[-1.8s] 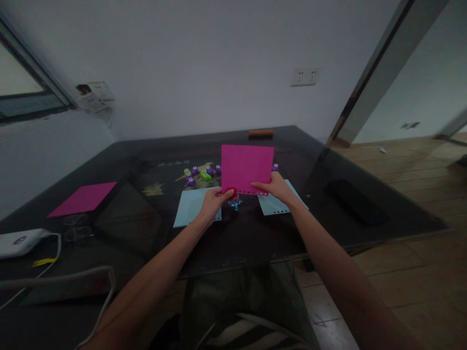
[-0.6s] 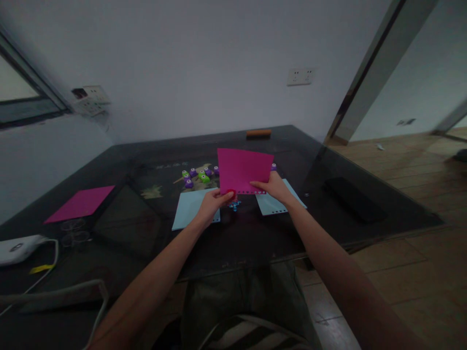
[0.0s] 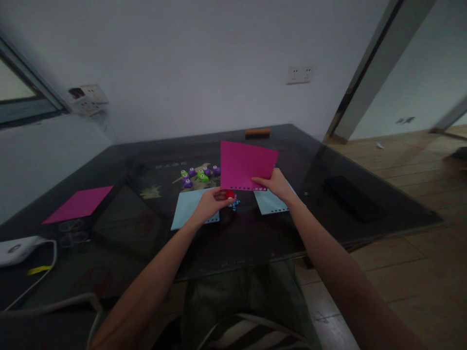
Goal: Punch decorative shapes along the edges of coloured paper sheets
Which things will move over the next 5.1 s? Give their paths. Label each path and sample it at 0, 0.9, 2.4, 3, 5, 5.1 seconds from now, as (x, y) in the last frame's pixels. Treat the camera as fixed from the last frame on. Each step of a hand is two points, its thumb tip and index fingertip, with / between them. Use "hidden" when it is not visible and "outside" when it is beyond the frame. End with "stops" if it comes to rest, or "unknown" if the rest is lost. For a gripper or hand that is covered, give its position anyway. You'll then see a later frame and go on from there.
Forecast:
magenta paper sheet: (247, 166) (250, 163) (257, 157) (299, 146) (307, 154) (305, 154)
red craft punch: (229, 195) (227, 197) (222, 193) (225, 197) (254, 169) (252, 169)
left hand: (234, 201)/(233, 191) (223, 202)/(233, 191) (221, 189)/(225, 193) (231, 195)/(230, 195) (256, 172)/(253, 165) (253, 172)/(250, 163)
right hand: (252, 179)/(252, 172) (254, 177)/(254, 169) (260, 169)/(262, 164) (298, 162)/(299, 157) (307, 168)/(306, 165) (306, 168)/(304, 165)

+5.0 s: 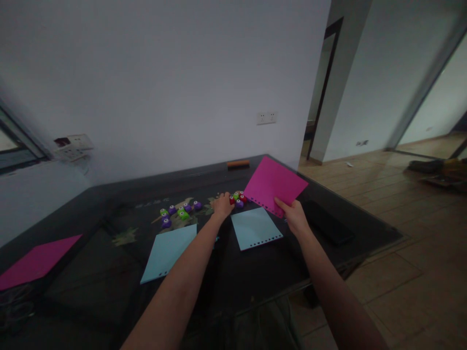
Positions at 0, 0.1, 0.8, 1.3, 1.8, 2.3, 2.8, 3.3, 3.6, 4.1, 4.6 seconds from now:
magenta paper sheet: (274, 186) (272, 185) (247, 211) (249, 214) (254, 220) (256, 223) stops
left hand: (235, 204)/(232, 197) (232, 204)/(229, 196) (228, 220)/(227, 219) (229, 222)/(223, 208) (232, 230)/(236, 223) (239, 236)/(241, 227) stops
right hand: (275, 198)/(275, 195) (274, 199)/(274, 195) (254, 219)/(254, 219) (264, 208)/(265, 204) (267, 215)/(267, 211) (268, 218)/(268, 215) (269, 217)/(268, 214) (268, 217)/(267, 215) (271, 216)/(270, 213) stops

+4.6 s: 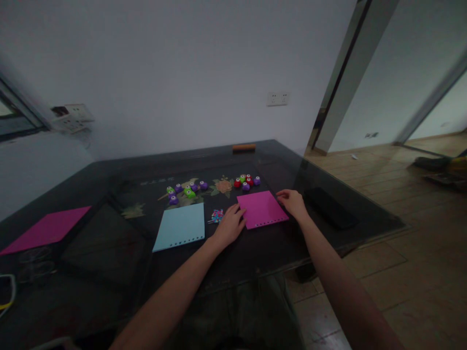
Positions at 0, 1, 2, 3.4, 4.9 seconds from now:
light blue paper sheet: (180, 226) (180, 226) (180, 226) (179, 226) (181, 211)
left hand: (246, 218)/(248, 210) (198, 197)/(203, 196) (176, 221)/(175, 207) (176, 221)/(175, 208) (173, 206)/(178, 208)
right hand: (280, 199)/(277, 195) (275, 189)/(272, 192) (193, 217)/(197, 205) (196, 213)/(196, 204) (198, 191)/(201, 192)

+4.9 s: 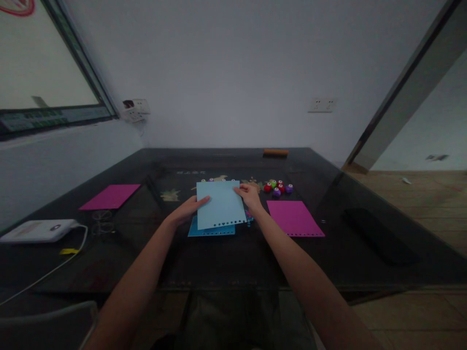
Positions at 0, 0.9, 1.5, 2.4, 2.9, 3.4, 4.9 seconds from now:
light blue paper sheet: (220, 204) (217, 184) (217, 183) (214, 182) (194, 172) (186, 169) (221, 174)
green craft punch: (221, 188) (221, 188) (221, 188) (221, 188) (221, 188) (221, 188) (249, 200)
left hand: (210, 198)/(212, 201) (212, 198)/(208, 209) (213, 199)/(209, 208) (211, 200)/(209, 206) (201, 191)/(202, 193) (196, 189)/(198, 188) (230, 197)/(230, 197)
right hand: (233, 188)/(234, 189) (237, 186)/(238, 192) (238, 185)/(239, 193) (243, 181)/(240, 190) (234, 186)/(232, 193) (223, 194)/(222, 187) (245, 206)/(246, 197)

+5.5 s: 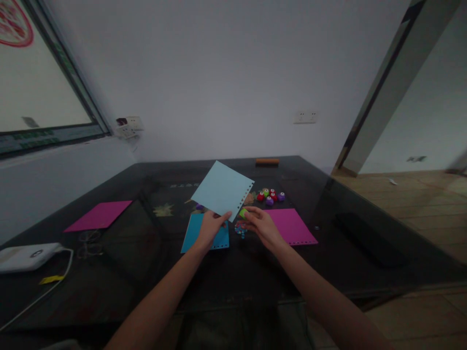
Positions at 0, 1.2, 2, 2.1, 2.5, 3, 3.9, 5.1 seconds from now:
light blue paper sheet: (223, 190) (230, 193) stops
left hand: (231, 212)/(229, 213) (235, 217)/(233, 221) stops
right hand: (244, 214)/(245, 210) (242, 219)/(245, 212) (240, 223)/(243, 216) stops

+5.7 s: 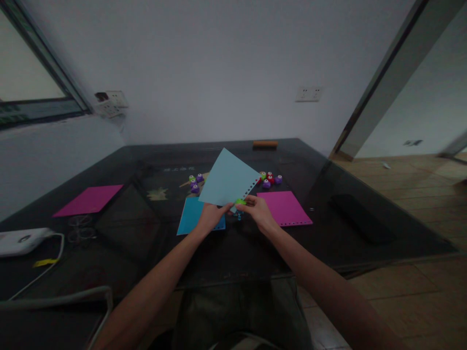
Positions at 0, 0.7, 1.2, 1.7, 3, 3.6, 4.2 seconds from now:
light blue paper sheet: (228, 179) (230, 178) (230, 178) (223, 174) (220, 174) (218, 173) (223, 176)
green craft punch: (241, 202) (241, 202) (241, 201) (240, 200) (243, 200) (242, 199) (252, 190)
left hand: (232, 203)/(230, 205) (233, 202)/(232, 204) (232, 201)/(231, 205) (229, 199)/(227, 202) (226, 197)/(225, 201) (224, 196)/(226, 200) (224, 196)/(221, 196)
right hand: (235, 207)/(237, 200) (237, 204)/(239, 201) (236, 205)/(241, 200) (238, 204)/(238, 198) (243, 195)/(240, 199) (241, 198)/(239, 195) (249, 195)/(248, 187)

